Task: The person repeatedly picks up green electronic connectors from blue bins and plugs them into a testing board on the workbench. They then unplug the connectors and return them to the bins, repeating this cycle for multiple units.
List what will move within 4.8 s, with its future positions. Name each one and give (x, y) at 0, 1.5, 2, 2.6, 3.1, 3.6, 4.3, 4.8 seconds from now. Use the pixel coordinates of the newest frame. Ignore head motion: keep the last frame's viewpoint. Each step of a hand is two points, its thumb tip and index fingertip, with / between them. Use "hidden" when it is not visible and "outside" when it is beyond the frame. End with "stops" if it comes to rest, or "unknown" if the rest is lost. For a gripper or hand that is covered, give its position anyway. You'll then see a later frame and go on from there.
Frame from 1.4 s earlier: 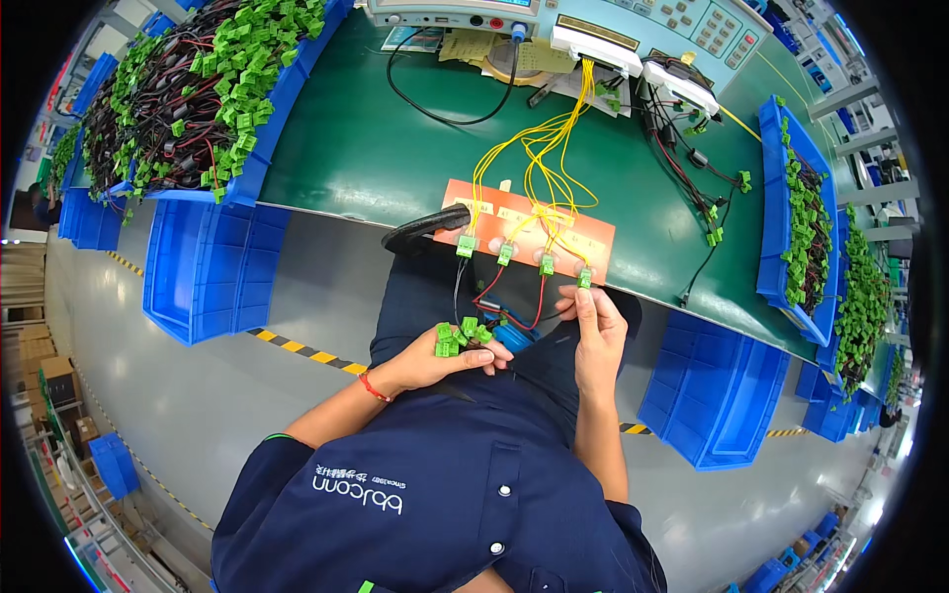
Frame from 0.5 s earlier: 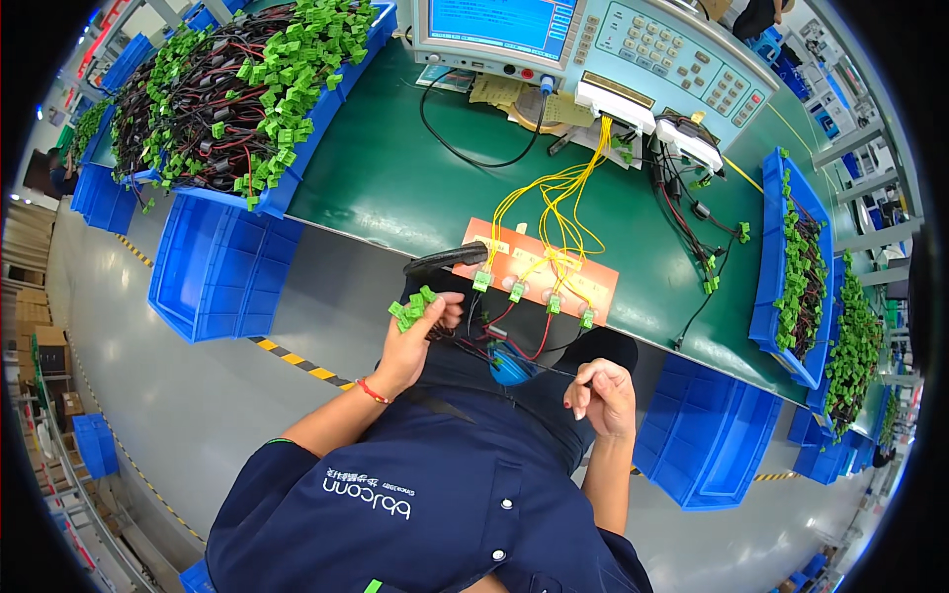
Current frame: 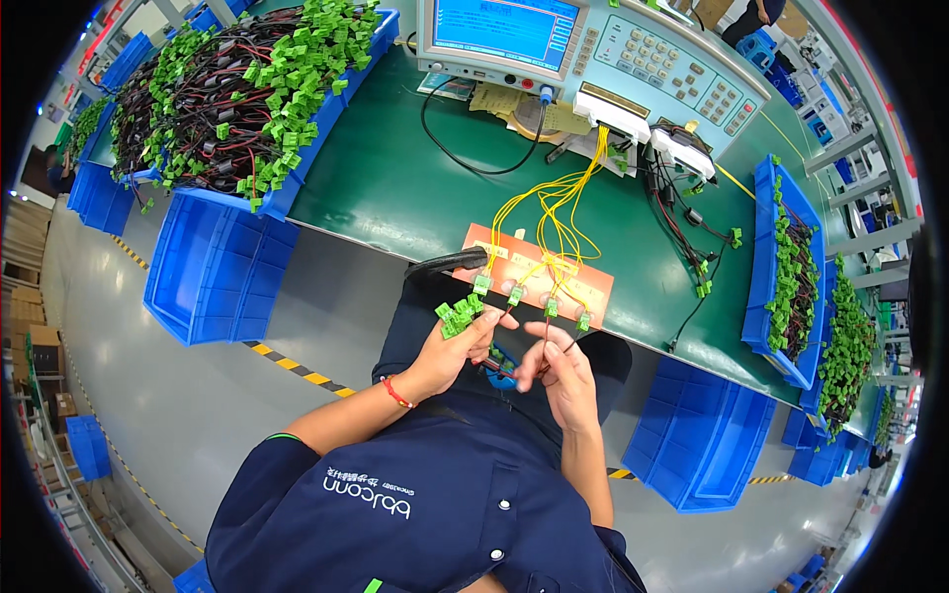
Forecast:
bunch of cables with green connectors: (461, 316) (274, 18) hidden hidden hidden hidden hidden hidden
red and black cable with green connectors: hidden hidden hidden hidden (840, 315) (675, 366) (504, 345) (518, 331)
left hand: (494, 310)/(511, 323) (277, 14)/outside (232, 36)/(244, 18) (225, 63)/(232, 44) (246, 222)/(258, 209) (554, 362)/(577, 326) (487, 333)/(501, 339) (473, 308)/(487, 323)
right hand: (551, 344)/(528, 336) (484, 388)/(483, 379) (602, 354)/(596, 340) (794, 288)/(797, 276) (858, 322)/(856, 318) (690, 353)/(693, 338) (513, 378)/(502, 367) (565, 350)/(547, 339)

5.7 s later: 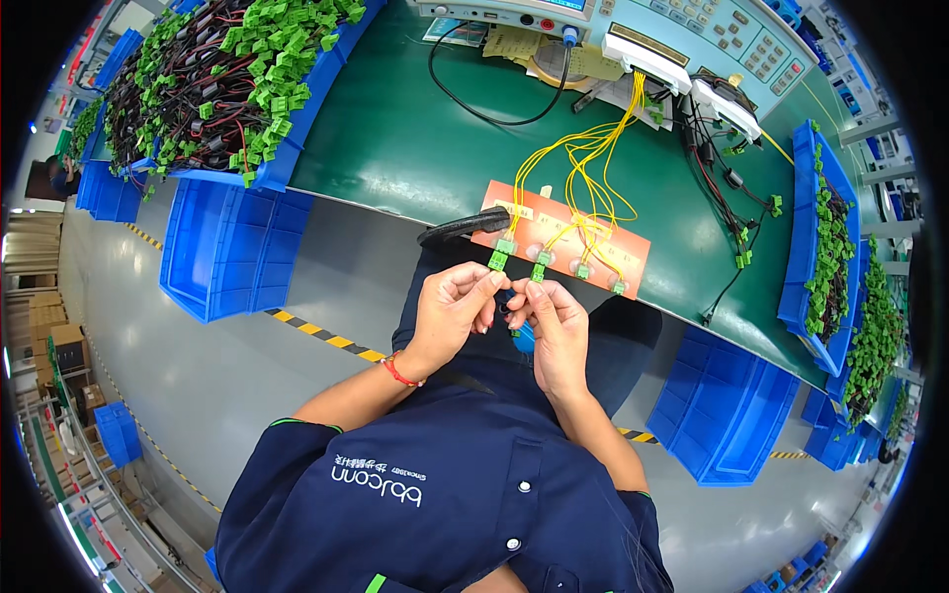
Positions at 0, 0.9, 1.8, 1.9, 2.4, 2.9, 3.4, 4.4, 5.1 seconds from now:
red and black cable with green connectors: (512, 296) (515, 293) (542, 325) (552, 320) (527, 310) (544, 321) (528, 312) (538, 314) (532, 328)
left hand: (498, 274)/(506, 290) (500, 275)/(511, 287) (503, 269)/(514, 282) (504, 267)/(515, 279) (486, 261)/(488, 249) (527, 323)/(540, 302) (486, 289)/(494, 251) (526, 309)/(532, 282) (523, 303)/(527, 278)
right hand: (536, 286)/(516, 286) (527, 297)/(523, 280) (621, 372)/(614, 353) (647, 375)/(646, 359) (567, 333)/(562, 325) (571, 321)/(558, 314) (614, 317)/(600, 313) (598, 299)/(586, 292) (608, 307)/(584, 322)

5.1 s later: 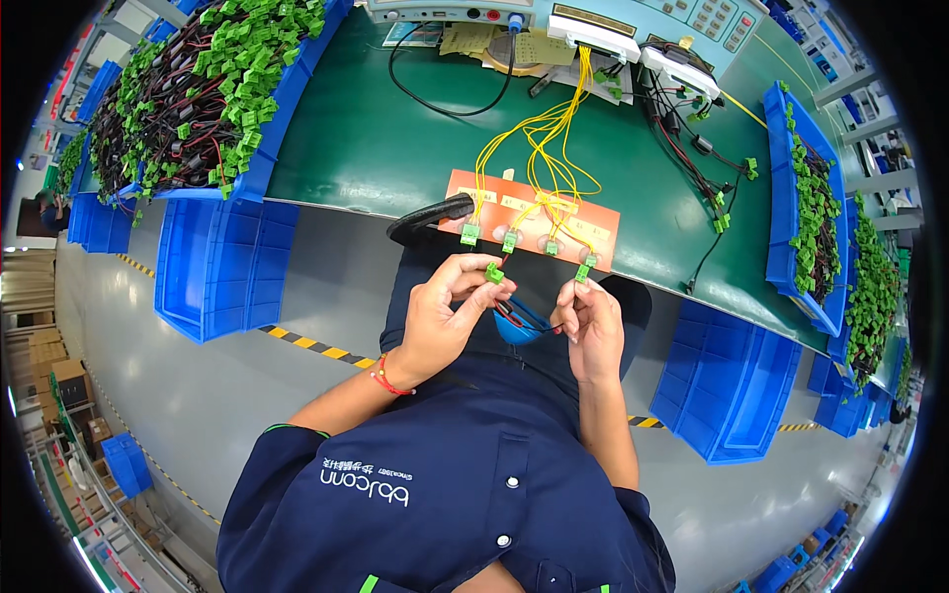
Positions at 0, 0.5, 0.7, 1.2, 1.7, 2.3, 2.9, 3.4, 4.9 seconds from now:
red and black cable with green connectors: (509, 311) (522, 314) (527, 318) (526, 318) (534, 313) (504, 311) stops
left hand: (496, 287)/(498, 261) (535, 278)/(553, 279) (537, 268)/(554, 275) (541, 273)/(558, 280) (538, 275)/(557, 272) (472, 313)/(476, 313) (464, 315)/(472, 330) (484, 323)/(488, 340) (500, 354)/(508, 361)
right hand: (585, 283)/(562, 301) (589, 287)/(568, 307) (591, 292)/(571, 311) (585, 295)/(566, 311) (593, 282)/(571, 300) (593, 285)/(580, 311) (591, 285)/(581, 314) (591, 286)/(578, 313) (592, 287)/(574, 310)

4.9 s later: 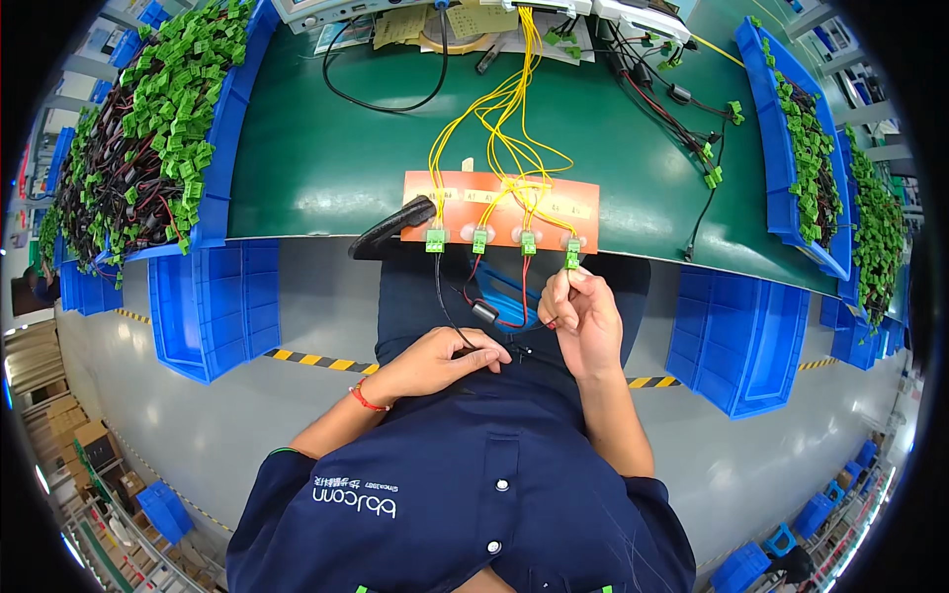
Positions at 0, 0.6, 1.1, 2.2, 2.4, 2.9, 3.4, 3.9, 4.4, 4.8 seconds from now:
red and black cable with green connectors: (488, 311) (489, 288) (493, 306) (487, 295) (490, 290) (490, 328) (504, 338) (436, 304) (428, 311) (450, 303)
left hand: (495, 355)/(505, 359) (503, 361)/(516, 364) (480, 317)/(501, 331) (414, 262)/(432, 252) (446, 257)/(472, 252) (469, 265)/(491, 284) (472, 303)/(480, 336) (469, 302)/(492, 322) (460, 304)/(483, 321) (483, 296)/(502, 318)
right hand: (580, 271)/(564, 300) (568, 264)/(545, 271) (578, 310)/(560, 296) (609, 313)/(592, 311) (583, 298)/(583, 288) (544, 267)/(520, 266) (533, 287)/(513, 305) (789, 241)/(778, 230) (808, 173)/(806, 160) unknown

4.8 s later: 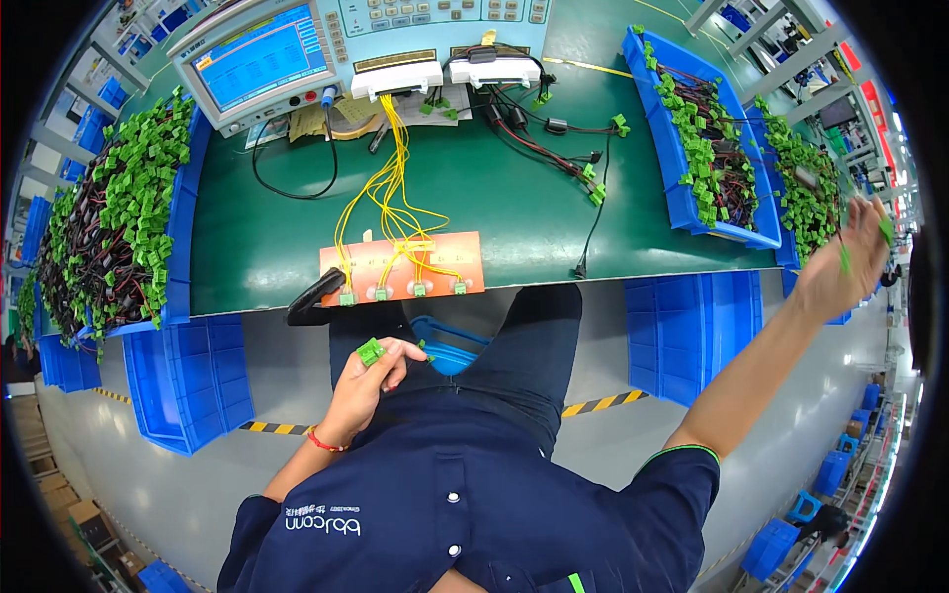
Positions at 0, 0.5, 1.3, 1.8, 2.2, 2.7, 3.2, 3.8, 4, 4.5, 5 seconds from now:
red and black cable with green connectors: (372, 353) (378, 362) (335, 338) (340, 341) (335, 330) (366, 371) (387, 384) (365, 368) (318, 369) (385, 388) (368, 367)
red and black cable with green connectors: (845, 237) (422, 346) (374, 359) (365, 358) (380, 358) (394, 359) (402, 365) (421, 361) (402, 354) (416, 349) (412, 348)
left hand: (398, 343)/(421, 360) (405, 343)/(430, 316) (361, 316)/(371, 339) (363, 319)/(381, 333) (358, 311)/(380, 320) (387, 364)/(403, 353) (416, 386)/(429, 372) (391, 354)/(407, 354) (335, 343)/(348, 333) (428, 372)/(430, 328) (404, 350)/(428, 335)
right hand: (871, 226)/(871, 201) (427, 335)/(416, 358) (391, 371)/(389, 358) (369, 387)/(358, 376) (398, 325)/(389, 331) (398, 316)/(386, 325) (405, 317)/(400, 322) (496, 355)/(497, 345) (458, 351)/(459, 337) (421, 371)/(408, 354) (424, 351)/(415, 348)

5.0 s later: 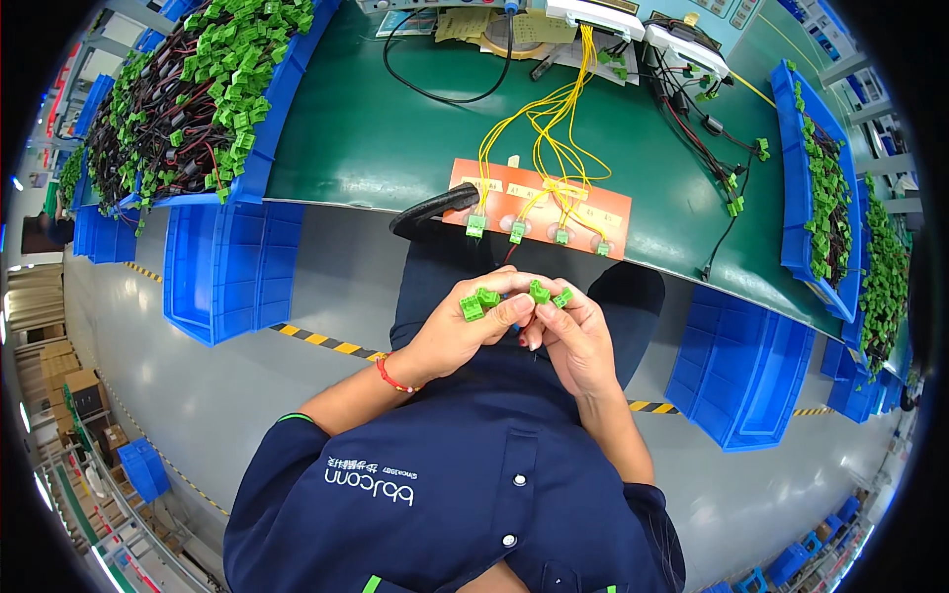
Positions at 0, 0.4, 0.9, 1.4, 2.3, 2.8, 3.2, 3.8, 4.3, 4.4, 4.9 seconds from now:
red and black cable with green connectors: (479, 304) (441, 301) (422, 290) (461, 305) (480, 307) (482, 309) (483, 303) (450, 282) (460, 254) (462, 255) (464, 269)
red and black cable with green connectors: (534, 296) (515, 298) (501, 289) (515, 304) (530, 319) (527, 321) (530, 316) (516, 303) (516, 314) (515, 315) (523, 307)
left hand: (530, 297)/(553, 288) (484, 287)/(499, 283) (456, 270)/(468, 260) (491, 291)/(505, 282) (513, 304)/(510, 325) (513, 308)/(514, 333) (515, 301)/(530, 330) (481, 263)/(502, 274) (492, 239)/(523, 259) (494, 240)/(525, 263) (498, 258)/(506, 289)
right hand: (546, 304)/(535, 298) (553, 270)/(550, 273) (561, 259)/(560, 266) (595, 279)/(567, 279) (591, 272)/(570, 286) (594, 269)/(583, 267) (546, 331)/(523, 308) (607, 323)/(593, 320) (630, 312)/(619, 306) (615, 307)/(608, 297) (568, 279)/(542, 288)

